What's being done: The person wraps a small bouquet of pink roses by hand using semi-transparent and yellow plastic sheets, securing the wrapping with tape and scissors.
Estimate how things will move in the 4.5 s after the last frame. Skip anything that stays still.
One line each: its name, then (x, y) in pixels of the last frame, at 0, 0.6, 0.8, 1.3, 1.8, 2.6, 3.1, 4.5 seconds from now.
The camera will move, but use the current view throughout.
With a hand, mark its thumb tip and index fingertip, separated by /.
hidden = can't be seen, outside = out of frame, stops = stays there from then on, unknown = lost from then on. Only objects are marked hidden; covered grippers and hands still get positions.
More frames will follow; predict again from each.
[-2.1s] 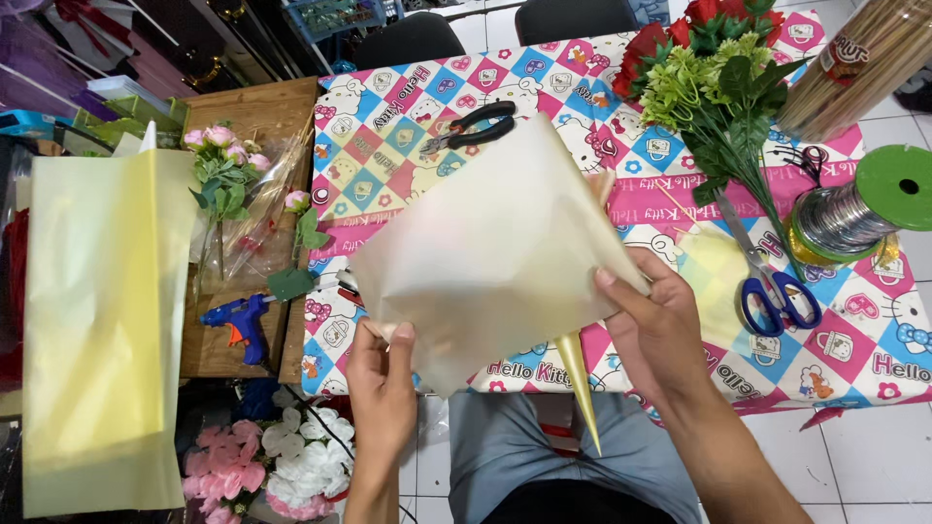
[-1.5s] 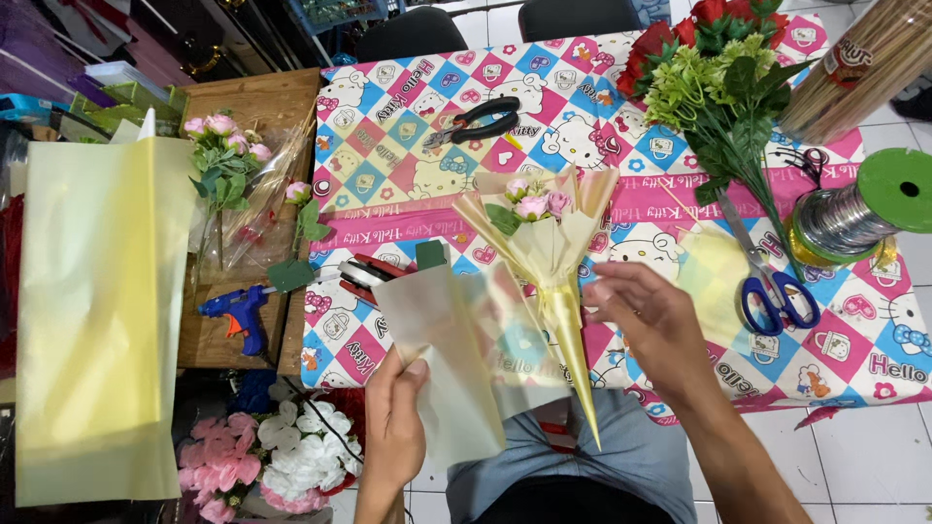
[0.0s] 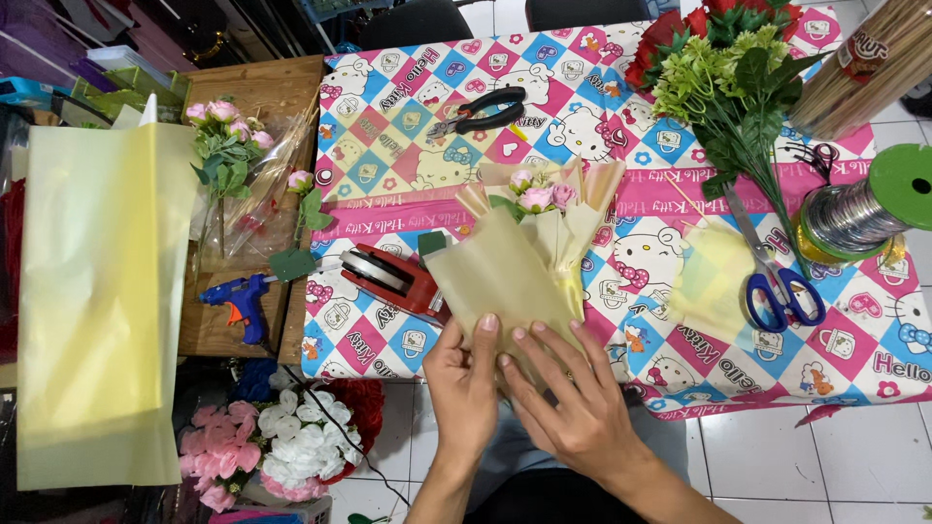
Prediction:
blue-handled scissors: (769, 269) (769, 269) (769, 269) (761, 264) (767, 269) (618, 374) (606, 364) (631, 365)
translucent yellow wrapping sheet: (507, 298) (542, 311) (553, 285) (522, 276) (476, 245) (488, 262) (486, 257) (512, 275)
left hand: (490, 321)/(503, 322) (508, 329)/(504, 354) (495, 414)/(520, 343) (539, 326)/(521, 304) (504, 288)/(459, 263) (511, 289)/(493, 275) (512, 292)/(483, 278) (529, 309)/(494, 287)
right hand: (515, 386)/(505, 361) (556, 329)/(581, 267) (565, 294)/(597, 242) (748, 291)/(782, 289) (765, 297)/(804, 316) (690, 411)/(602, 446) (672, 403)/(596, 430) (699, 392)/(614, 434)

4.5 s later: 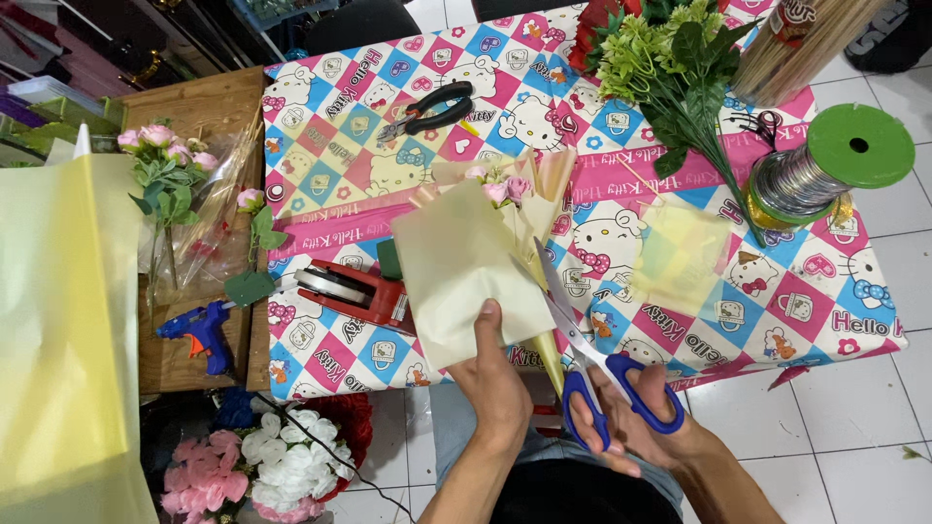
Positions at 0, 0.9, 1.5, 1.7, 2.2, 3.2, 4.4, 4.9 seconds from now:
blue-handled scissors: (590, 354) (652, 252) (803, 233) (752, 246) (709, 261) stops
translucent yellow wrapping sheet: (469, 274) (540, 280) (670, 258) (660, 260) (597, 258) (631, 226) (524, 278) (557, 305)
left hand: (488, 307)/(453, 288) (549, 329)/(535, 307) (643, 304)/(637, 286) (621, 304)/(601, 262) (540, 281)/(546, 263) (545, 241)/(556, 250) (451, 292)/(464, 299) (467, 298)/(473, 293)
right hand: (659, 373)/(584, 423) (707, 281)/(625, 306) (771, 261)/(755, 286) (719, 279)/(748, 308) (705, 291)/(747, 308) (613, 288)/(660, 292) (719, 409)/(708, 435) (638, 298)/(634, 288)

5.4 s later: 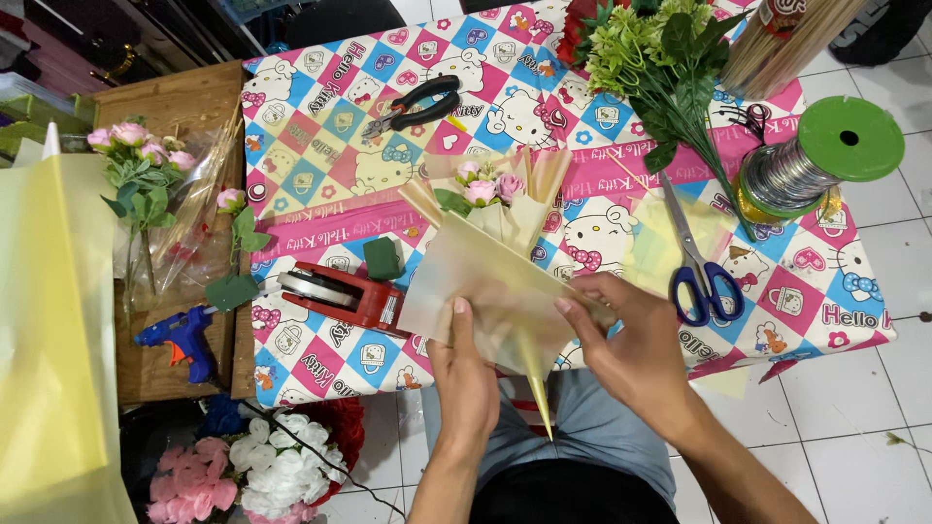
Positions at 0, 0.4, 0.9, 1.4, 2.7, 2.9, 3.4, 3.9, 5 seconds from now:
wrapped pink rose bouquet: (495, 215) (495, 215) (495, 215) (495, 215) (501, 241) (499, 244) (494, 242) (499, 247) (457, 263)
translucent yellow wrapping sheet: (488, 291) (452, 315) (455, 314) (460, 320) (598, 235) (608, 236) (556, 212) (570, 217) (550, 251)
left hand: (459, 306)/(457, 294) (404, 319)/(456, 275) (460, 307)/(464, 281) (459, 306)/(463, 274) (505, 270)/(460, 261) (505, 266)/(461, 258) (514, 290)/(472, 294) (513, 295)/(470, 304) (472, 306)/(427, 314)
right hand: (561, 303)/(568, 296) (510, 354)/(518, 363) (505, 346)/(519, 360) (507, 351)/(507, 327) (612, 274)/(608, 274) (622, 270)/(618, 272) (554, 282)/(549, 284) (539, 291)/(539, 287) (494, 309)/(494, 309)

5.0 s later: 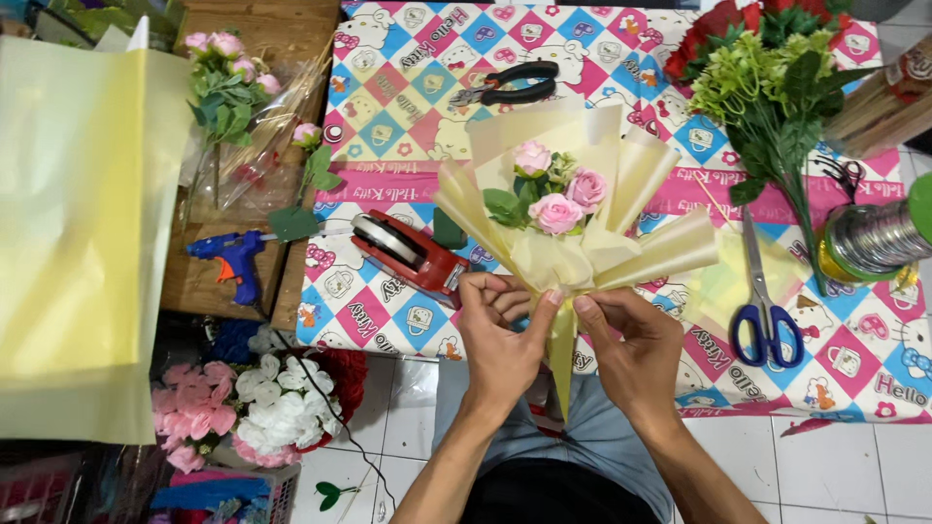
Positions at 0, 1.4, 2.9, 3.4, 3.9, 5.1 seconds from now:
wrapped pink rose bouquet: (553, 245) (567, 250) (566, 240) (569, 236) (568, 228) (488, 233)
translucent yellow wrapping sheet: (652, 255) (675, 274) (673, 243) (674, 237) (673, 231) (567, 229)
left hand: (558, 291)/(507, 288) (552, 298)/(504, 280) (554, 293)/(510, 269) (557, 290)/(514, 267) (556, 284)/(512, 260) (399, 293)/(405, 280)
right hand: (577, 299)/(577, 299) (564, 311)/(580, 256) (578, 285)/(577, 235) (581, 286)/(575, 236) (582, 281)/(577, 233) (501, 269)/(497, 246)

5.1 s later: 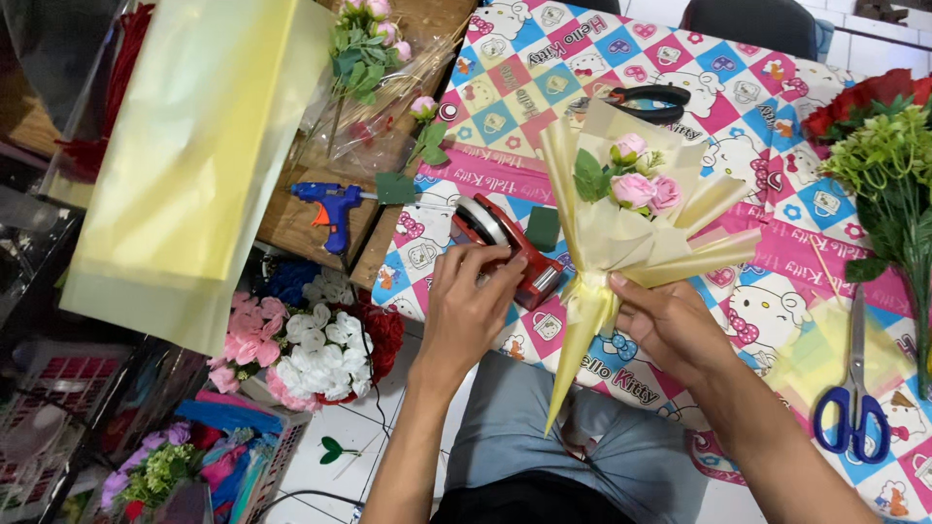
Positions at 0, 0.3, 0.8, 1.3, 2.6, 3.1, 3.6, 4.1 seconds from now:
wrapped pink rose bouquet: (612, 240) (616, 242) (608, 247) (609, 243) (632, 249) (734, 337) (705, 322) (516, 274)
translucent yellow wrapping sheet: (696, 259) (698, 271) (694, 287) (694, 281) (725, 299) (844, 395) (818, 367) (616, 294)
left hand: (512, 274)/(524, 264) (531, 264)/(537, 269) (522, 269)/(544, 263) (540, 260)/(547, 261) (553, 300)/(574, 291) (563, 290)/(574, 279) (573, 288)/(575, 289) (512, 319)/(475, 322)
right hand: (614, 280)/(607, 256) (607, 283)/(606, 257) (600, 293)/(609, 259) (597, 289)/(602, 252) (613, 297)/(623, 263) (703, 377)/(698, 340) (675, 367)/(662, 332) (504, 336)/(482, 289)

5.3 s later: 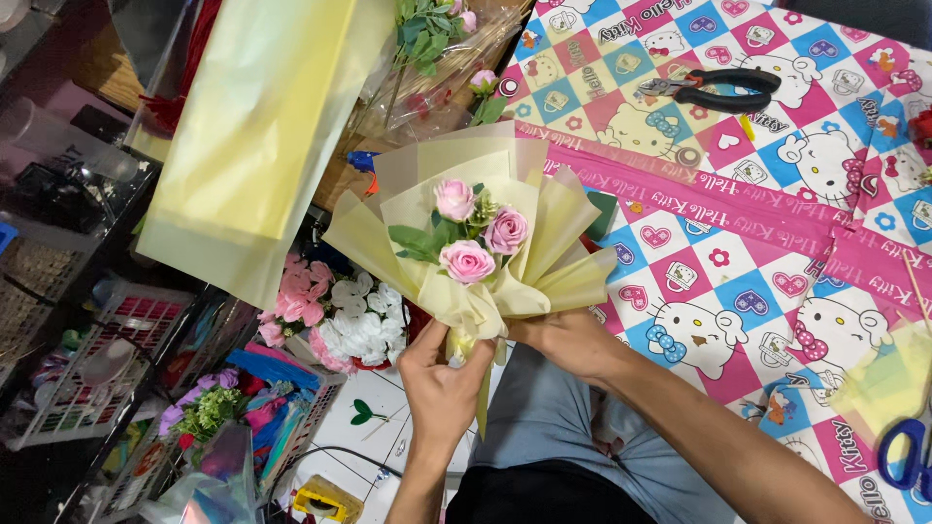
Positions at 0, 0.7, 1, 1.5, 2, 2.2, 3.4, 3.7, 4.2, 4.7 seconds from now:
wrapped pink rose bouquet: (466, 274) (478, 267) (504, 267) (525, 262) (649, 299) (695, 318) (740, 274) (736, 263) (720, 246) (751, 276)
translucent yellow wrapping sheet: (571, 279) (582, 265) (613, 257) (624, 258) (742, 328) (813, 380) (827, 327) (828, 314) (819, 293) (886, 324)
translucent yellow sheet piece: hidden hidden hidden hidden hidden hidden outside outside (844, 312) hidden
left hand: (484, 334)/(483, 331) (503, 325)/(502, 317) (529, 321)/(520, 300) (530, 317)/(525, 327) (583, 335)/(560, 359) (647, 358)/(627, 359) (733, 348)/(727, 347) (731, 339)/(724, 336) (724, 319)/(721, 291) (734, 341)/(727, 310)
right hand: (495, 325)/(486, 290) (538, 305)/(558, 299) (555, 318)/(581, 324) (535, 366)/(535, 339) (558, 366)/(580, 373) (642, 392)/(651, 378) outside outside (794, 350)/(801, 314) (873, 338)/(792, 293)

